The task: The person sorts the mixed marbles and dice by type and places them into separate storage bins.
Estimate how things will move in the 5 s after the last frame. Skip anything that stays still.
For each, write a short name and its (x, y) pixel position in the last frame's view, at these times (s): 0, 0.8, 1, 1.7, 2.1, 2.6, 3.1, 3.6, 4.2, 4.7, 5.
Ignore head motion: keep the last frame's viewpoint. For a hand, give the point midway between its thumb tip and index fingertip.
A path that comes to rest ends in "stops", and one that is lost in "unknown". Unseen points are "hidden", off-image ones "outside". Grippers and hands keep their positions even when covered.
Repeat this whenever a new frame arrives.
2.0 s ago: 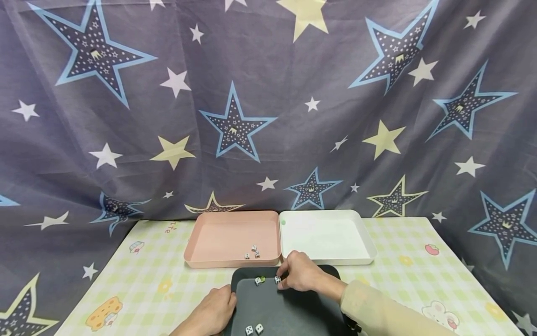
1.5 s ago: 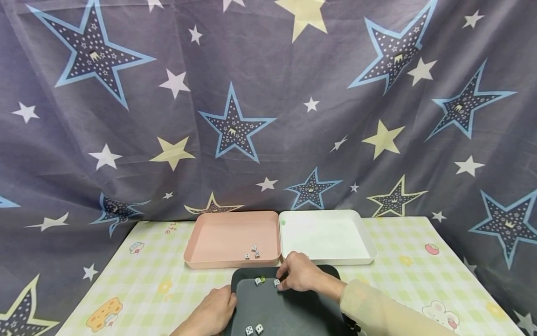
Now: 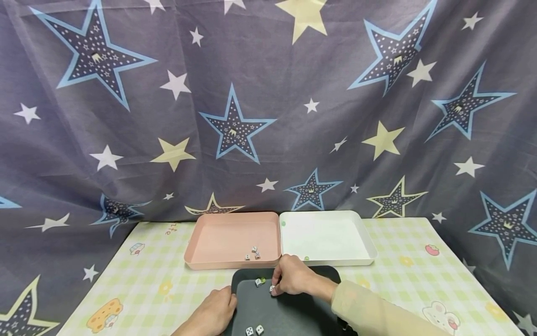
white die: (272, 288) (271, 284) (271, 280) (266, 269) (267, 258) (268, 249) stops
right hand: (268, 290) (266, 287) (266, 284) (261, 271) (261, 262) (263, 251) (261, 248) (261, 249) (258, 241) (260, 242) (260, 245)

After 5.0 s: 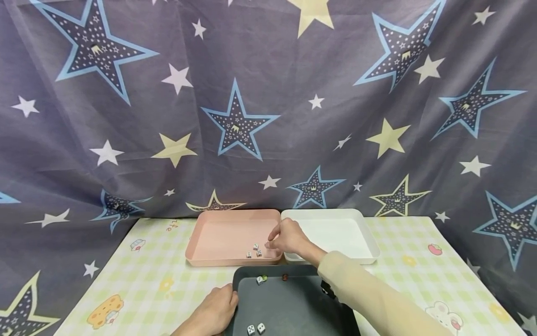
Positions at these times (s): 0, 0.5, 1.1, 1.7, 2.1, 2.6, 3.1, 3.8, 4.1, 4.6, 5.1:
right hand: (262, 243) (262, 249) (260, 258) (256, 270) (254, 277) (252, 280) (252, 282) (254, 286) (254, 287) (254, 285) (256, 275)

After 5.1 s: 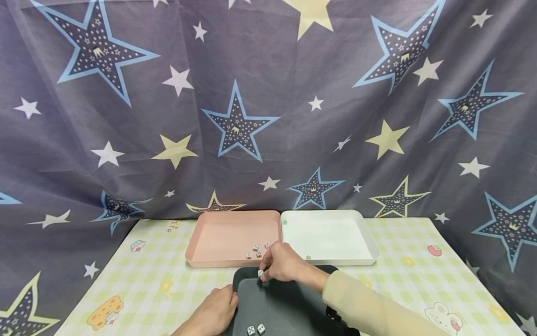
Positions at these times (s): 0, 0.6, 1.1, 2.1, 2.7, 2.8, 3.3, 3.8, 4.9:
white die: (261, 273) (257, 260) (255, 250) (249, 248) stops
right hand: (256, 276) (252, 263) (250, 253) (244, 248) (244, 244) (244, 246) (248, 249) (253, 253) (266, 269)

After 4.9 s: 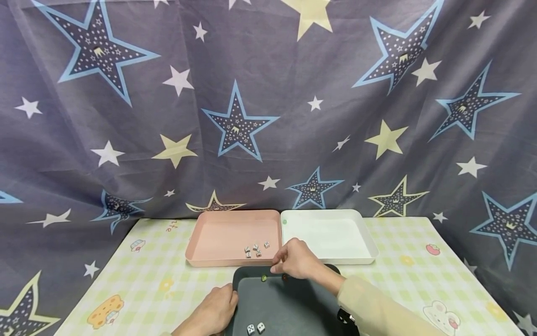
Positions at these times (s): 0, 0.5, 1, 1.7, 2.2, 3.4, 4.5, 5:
dark red marble: (284, 277) hidden hidden (284, 281) (286, 283) (285, 269) (294, 251) (296, 249)
right hand: (266, 268) (271, 272) (275, 277) (276, 283) (280, 286) (277, 272) (286, 251) (289, 248)

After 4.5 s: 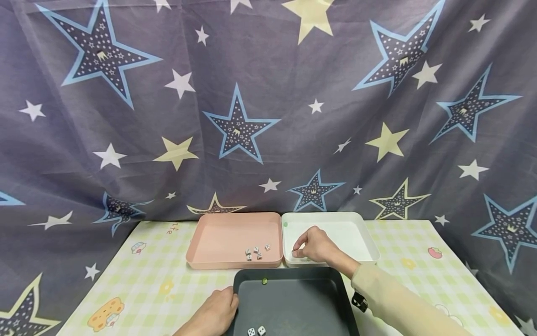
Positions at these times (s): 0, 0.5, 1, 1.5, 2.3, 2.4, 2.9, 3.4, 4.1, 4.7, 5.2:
dark red marble: (294, 253) (297, 251) (288, 240) stops
right hand: (287, 253) (290, 250) (288, 242) (283, 249) (279, 259) (277, 261) (273, 269) (266, 276) (260, 283) stops

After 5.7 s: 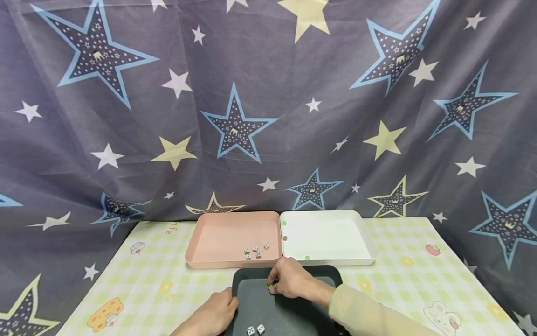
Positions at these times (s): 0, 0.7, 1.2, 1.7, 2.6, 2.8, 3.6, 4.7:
yellow-green marble: (271, 288) (277, 275) (290, 250) (301, 243) (305, 251) stops
right hand: (263, 289) (269, 273) (282, 249) (293, 242) (297, 239) (294, 237) (276, 262) (260, 308)

